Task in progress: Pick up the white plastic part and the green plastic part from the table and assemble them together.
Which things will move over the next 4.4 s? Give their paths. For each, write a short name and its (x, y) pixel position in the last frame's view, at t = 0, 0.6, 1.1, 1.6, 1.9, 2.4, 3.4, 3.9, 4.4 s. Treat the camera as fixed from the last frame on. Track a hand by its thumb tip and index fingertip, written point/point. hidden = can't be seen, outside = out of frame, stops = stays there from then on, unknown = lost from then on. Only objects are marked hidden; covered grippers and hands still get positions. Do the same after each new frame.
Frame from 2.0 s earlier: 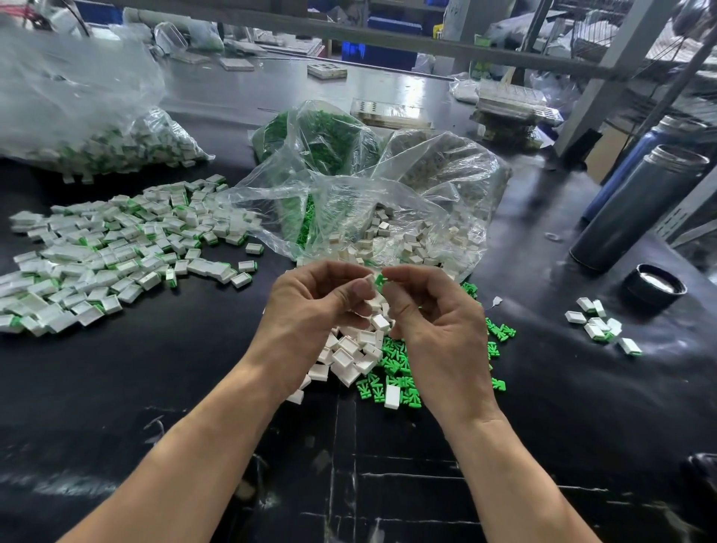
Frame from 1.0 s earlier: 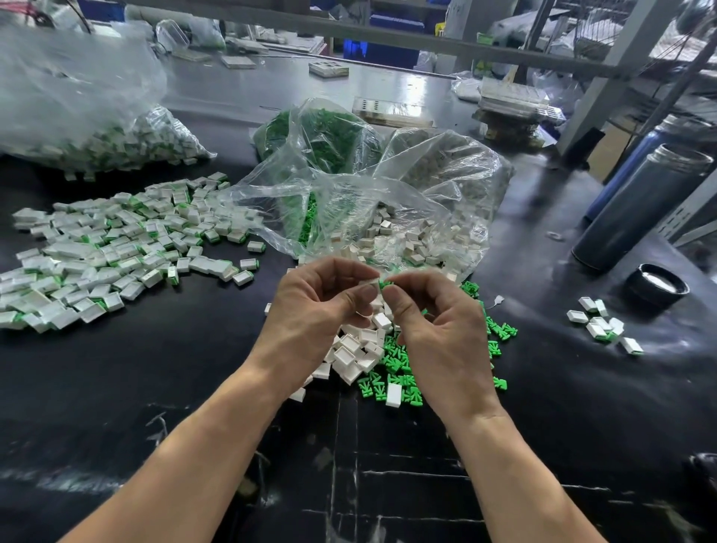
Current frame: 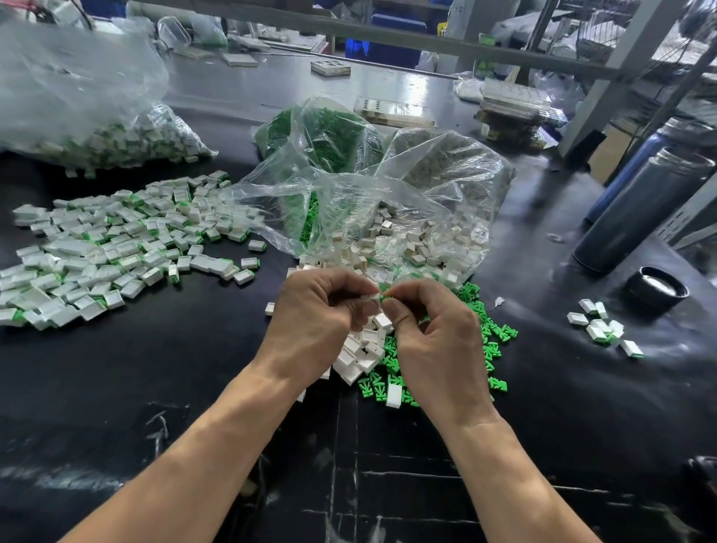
white plastic housing: (372, 297) (372, 298) (376, 286) (404, 304) (404, 304) (405, 304) (387, 290) (372, 275) (378, 278)
green plastic clip: (382, 296) (383, 297) (388, 288) (413, 305) (411, 303) (406, 299) (396, 291) (378, 272) (383, 275)
left hand: (360, 307)/(377, 297) (367, 307)/(375, 300) (380, 292)/(382, 284) (406, 306)/(410, 304) (408, 309)/(409, 307) (413, 308)/(412, 305) (391, 294)/(393, 292) (373, 281)/(373, 275) (381, 287)/(381, 277)
right hand: (386, 304)/(384, 301) (385, 305)/(382, 303) (415, 274)/(388, 289) (418, 273)/(378, 318) (414, 275)/(367, 301) (424, 283)/(372, 295) (424, 267)/(377, 309) (383, 287)/(381, 281) (389, 283)/(385, 285)

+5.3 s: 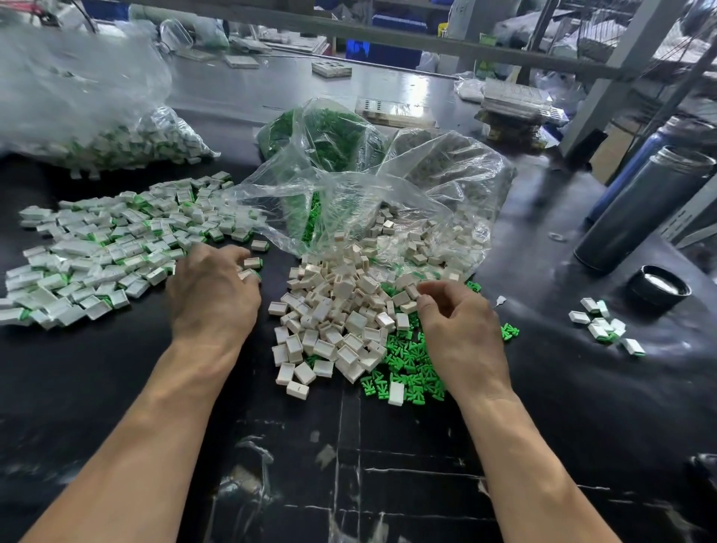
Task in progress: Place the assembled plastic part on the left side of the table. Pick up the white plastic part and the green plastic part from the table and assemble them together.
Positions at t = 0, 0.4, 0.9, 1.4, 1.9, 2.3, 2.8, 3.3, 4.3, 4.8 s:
white plastic housing: (277, 308) (280, 308) (300, 291) (324, 270) (376, 289) (377, 295) (375, 293) (374, 286) (372, 300) (373, 301)
green plastic clip: hidden hidden (404, 334) (414, 321) (402, 281) (384, 292) (383, 290) (384, 289) (380, 297) (380, 297)
left hand: (254, 273)/(248, 254) (284, 311)/(281, 299) (308, 300)/(300, 298) (328, 275)/(327, 265) (378, 302)/(372, 287) (383, 304)/(377, 291) (383, 301)/(376, 287) (379, 294)/(376, 287) (372, 311)/(376, 302) (379, 315)/(376, 306)
right hand: (422, 293)/(414, 284) (412, 320)/(418, 319) (398, 325)/(414, 329) (411, 309)/(420, 321) (405, 287)/(405, 273) (392, 286)/(391, 284) (386, 293)/(389, 289) (390, 296)/(389, 290) (380, 309)/(377, 305) (379, 314)/(377, 309)

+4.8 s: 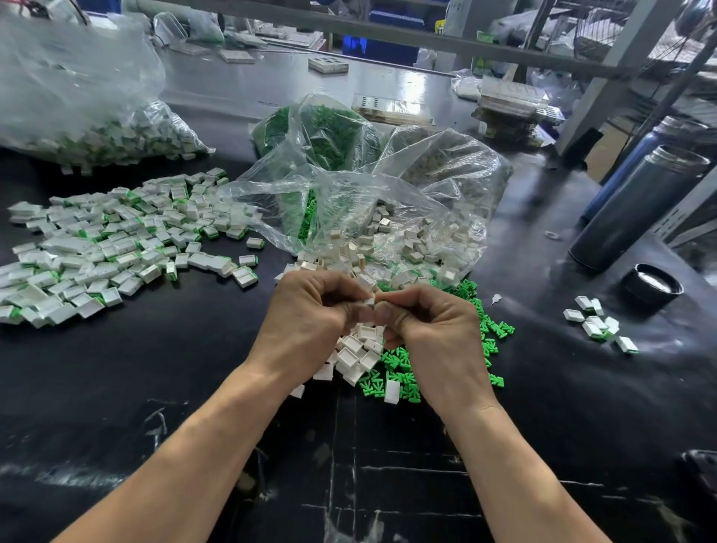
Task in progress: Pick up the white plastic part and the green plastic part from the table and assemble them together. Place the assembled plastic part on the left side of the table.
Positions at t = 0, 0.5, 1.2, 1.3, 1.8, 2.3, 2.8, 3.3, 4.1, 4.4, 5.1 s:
white plastic housing: (370, 300) (370, 282) (401, 299) (400, 299) (402, 299) (400, 296) (389, 288) (377, 289) (243, 274) stops
green plastic clip: (376, 296) (384, 283) (397, 291) (399, 292) (409, 298) (407, 292) (400, 290) (390, 281) (255, 274) hidden hidden
left hand: (375, 313)/(373, 305) (379, 292)/(373, 287) (402, 305)/(399, 305) (402, 305)/(401, 305) (407, 305)/(406, 304) (402, 304)/(405, 304) (396, 296)/(395, 295) (387, 300)/(382, 283) (255, 273)/(247, 265) (265, 263)/(259, 254) (337, 293)/(328, 282)
right hand: (375, 313)/(374, 307) (426, 260)/(381, 291) (413, 281)/(362, 292) (412, 283)/(365, 301) (417, 280)/(368, 297) (421, 282)/(368, 302) (426, 262)/(379, 301) (389, 281)/(384, 290) (433, 293)/(435, 310) (426, 304)/(427, 305) (415, 310)/(423, 313)

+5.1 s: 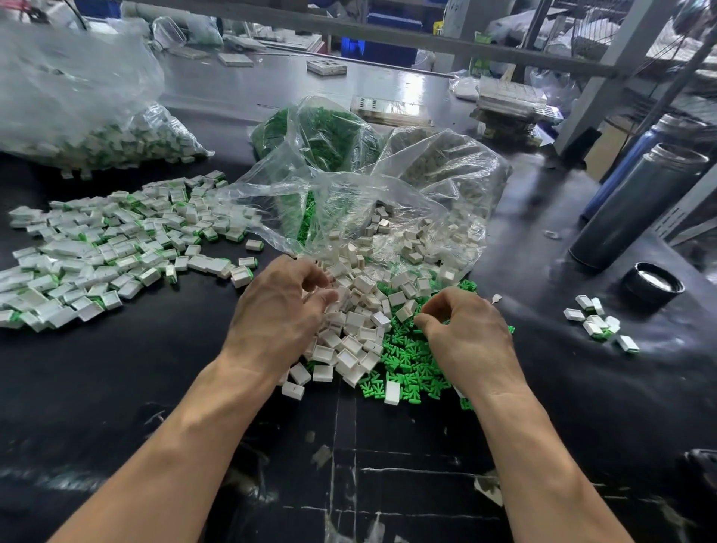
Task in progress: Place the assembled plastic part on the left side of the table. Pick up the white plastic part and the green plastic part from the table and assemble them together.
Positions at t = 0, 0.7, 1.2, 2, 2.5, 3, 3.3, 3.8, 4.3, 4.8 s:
white plastic housing: (333, 287) (348, 288) (366, 275) (367, 283) (363, 285) (367, 285) (370, 281) (372, 283) stops
green plastic clip: (419, 317) (409, 285) (401, 277) (388, 285) (385, 282) (379, 285) (380, 281) (383, 284) (381, 288) (381, 290)
left hand: (336, 294)/(327, 283) (350, 296)/(346, 285) (355, 284)/(364, 268) (361, 287)/(366, 276) (371, 289)/(369, 266) (376, 293)/(373, 277) (375, 290)/(371, 275) (379, 293)/(375, 277) (377, 295)/(372, 280) (374, 296)/(372, 289)
right hand: (415, 311)/(423, 313) (413, 294)/(410, 280) (404, 285)/(404, 268) (394, 287)/(393, 276) (385, 290)/(388, 275) (383, 292)/(379, 275) (380, 291)/(382, 276) (394, 280)/(387, 284) (387, 286)/(385, 293) (387, 292)/(383, 289)

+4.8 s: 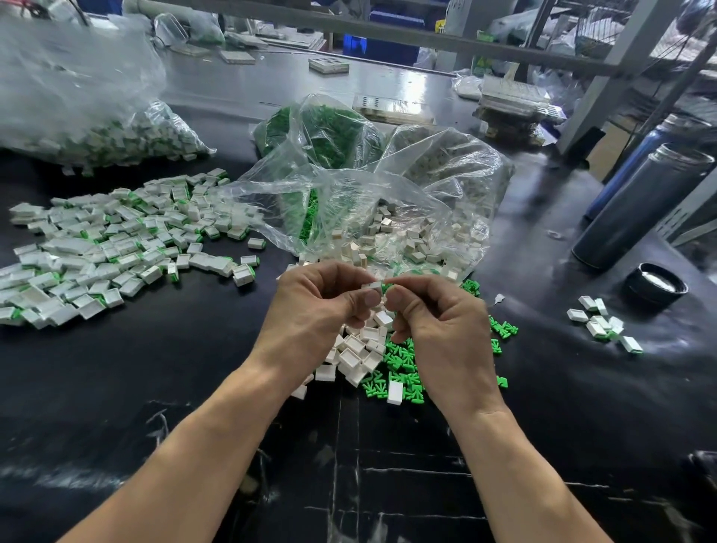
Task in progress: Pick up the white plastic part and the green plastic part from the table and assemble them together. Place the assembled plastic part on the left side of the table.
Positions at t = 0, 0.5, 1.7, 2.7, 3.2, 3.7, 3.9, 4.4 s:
white plastic housing: (373, 287) (372, 295) (406, 300) (408, 300) (403, 298) (377, 278) (376, 282) (302, 278)
left hand: (378, 295)/(376, 288) (376, 306)/(378, 299) (411, 307)/(406, 306) (408, 304)/(406, 302) (407, 302)/(404, 301) (382, 287)/(379, 281) (382, 291)/(378, 279) (332, 274)/(327, 263)
right hand: (390, 291)/(386, 288) (388, 299)/(382, 298) (419, 279)/(372, 307) (420, 280)/(372, 288) (420, 282)/(374, 300) (398, 269)/(391, 282) (389, 279)/(387, 289) (432, 274)/(421, 274)

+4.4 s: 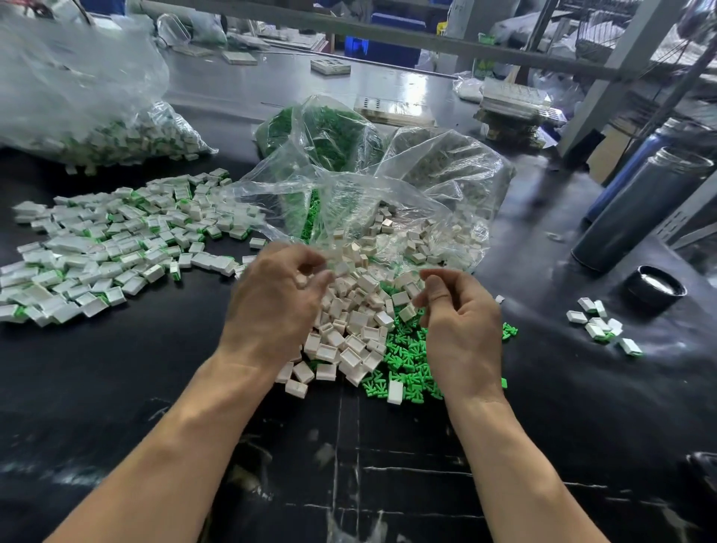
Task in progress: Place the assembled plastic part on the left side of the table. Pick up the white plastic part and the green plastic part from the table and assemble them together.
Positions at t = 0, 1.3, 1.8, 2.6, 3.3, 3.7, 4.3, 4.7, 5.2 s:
white plastic housing: (305, 278) hidden (232, 270) stops
white plastic housing: hidden (291, 282) (323, 260) (352, 263) (373, 283) (372, 285) (372, 275) (373, 280) (374, 290)
green plastic clip: hidden hidden (420, 317) (406, 289) (390, 282) (387, 285) (384, 282) (384, 283) (382, 291)
left hand: (333, 275)/(329, 263) (285, 282)/(291, 274) (328, 265)/(330, 241) (360, 270)/(351, 263) (376, 295)/(375, 273) (377, 296)/(377, 276) (375, 288)/(378, 265) (376, 289)/(375, 279) (370, 303)/(375, 291)
right hand: (433, 275)/(422, 275) (416, 315)/(426, 310) (418, 311)/(427, 313) (404, 292)/(405, 277) (397, 279)/(394, 289) (393, 281)/(393, 295) (384, 290)/(386, 289) (386, 288)/(387, 286) (385, 299)/(386, 295)

